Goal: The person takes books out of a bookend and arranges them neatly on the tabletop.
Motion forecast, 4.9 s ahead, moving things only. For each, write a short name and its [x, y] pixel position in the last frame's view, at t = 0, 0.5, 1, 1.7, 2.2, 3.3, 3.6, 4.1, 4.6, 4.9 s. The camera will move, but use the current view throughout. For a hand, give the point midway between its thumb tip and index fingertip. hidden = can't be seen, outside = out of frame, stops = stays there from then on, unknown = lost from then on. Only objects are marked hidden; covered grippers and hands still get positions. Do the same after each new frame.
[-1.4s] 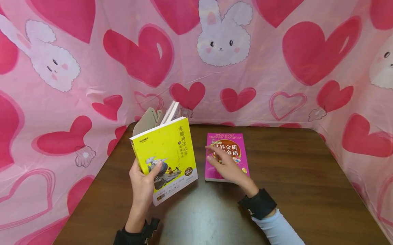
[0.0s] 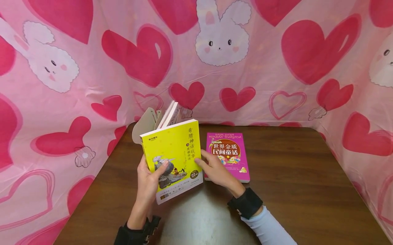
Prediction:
yellow paperback book: [174, 161] [177, 160] [180, 160] [183, 158] [186, 157] [196, 154] [198, 153] [201, 152] [204, 151] [207, 151]
left hand: [162, 156] [158, 161] [161, 160] [163, 158] [166, 156] [174, 151] [176, 150] [179, 148] [182, 146] [185, 145]
right hand: [191, 158] [195, 157] [197, 155] [201, 152] [204, 152] [211, 152] [213, 151] [215, 153] [218, 152] [220, 151]

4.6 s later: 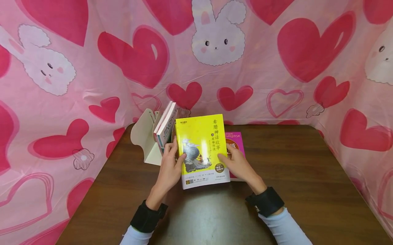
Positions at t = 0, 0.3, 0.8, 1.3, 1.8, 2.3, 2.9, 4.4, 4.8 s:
yellow paperback book: [203, 151] [205, 150] [208, 150] [212, 150] [215, 149] [217, 150] [219, 151] [224, 151] [225, 151]
left hand: [180, 147] [183, 145] [187, 143] [190, 142] [193, 142] [195, 142] [199, 145] [206, 146] [208, 145]
right hand: [216, 152] [218, 151] [222, 150] [223, 151] [226, 152] [229, 152] [232, 151] [236, 152] [237, 152]

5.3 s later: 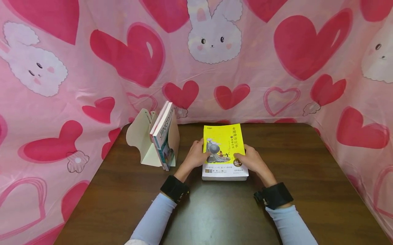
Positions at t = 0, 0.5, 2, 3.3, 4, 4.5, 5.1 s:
left hand: [208, 145] [209, 147] [206, 147] [207, 147] [203, 156] [187, 170] [157, 166]

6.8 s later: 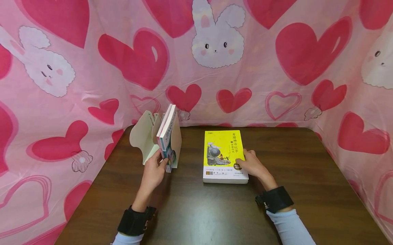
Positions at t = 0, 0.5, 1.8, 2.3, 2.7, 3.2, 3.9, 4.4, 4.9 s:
light pink picture book: [164, 137] [163, 139] [160, 145] [158, 148] [159, 148] [157, 149] [155, 151] [154, 153] [153, 154]
left hand: [165, 154] [163, 157] [161, 162] [160, 166] [163, 159] [161, 159] [156, 161] [154, 162] [153, 162]

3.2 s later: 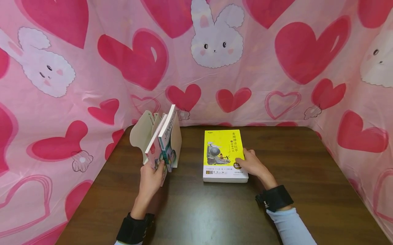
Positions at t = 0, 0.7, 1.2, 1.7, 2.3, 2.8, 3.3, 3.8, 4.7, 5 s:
light pink picture book: [157, 149] [155, 151] [154, 153] [153, 154] [152, 156] [151, 159] [149, 163] [146, 166] [146, 172] [148, 172]
left hand: [161, 158] [156, 160] [154, 161] [153, 162] [152, 165] [150, 168] [148, 172] [145, 176] [143, 180] [143, 181]

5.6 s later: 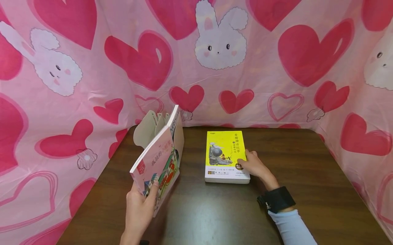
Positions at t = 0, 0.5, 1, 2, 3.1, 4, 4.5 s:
light pink picture book: [157, 169] [159, 167] [164, 163] [171, 157] [175, 153] [179, 152] [184, 151]
left hand: [153, 177] [156, 174] [159, 170] [166, 163] [169, 158] [171, 155] [174, 153]
right hand: [242, 157] [241, 156] [242, 157] [242, 156] [241, 156] [241, 147] [220, 147]

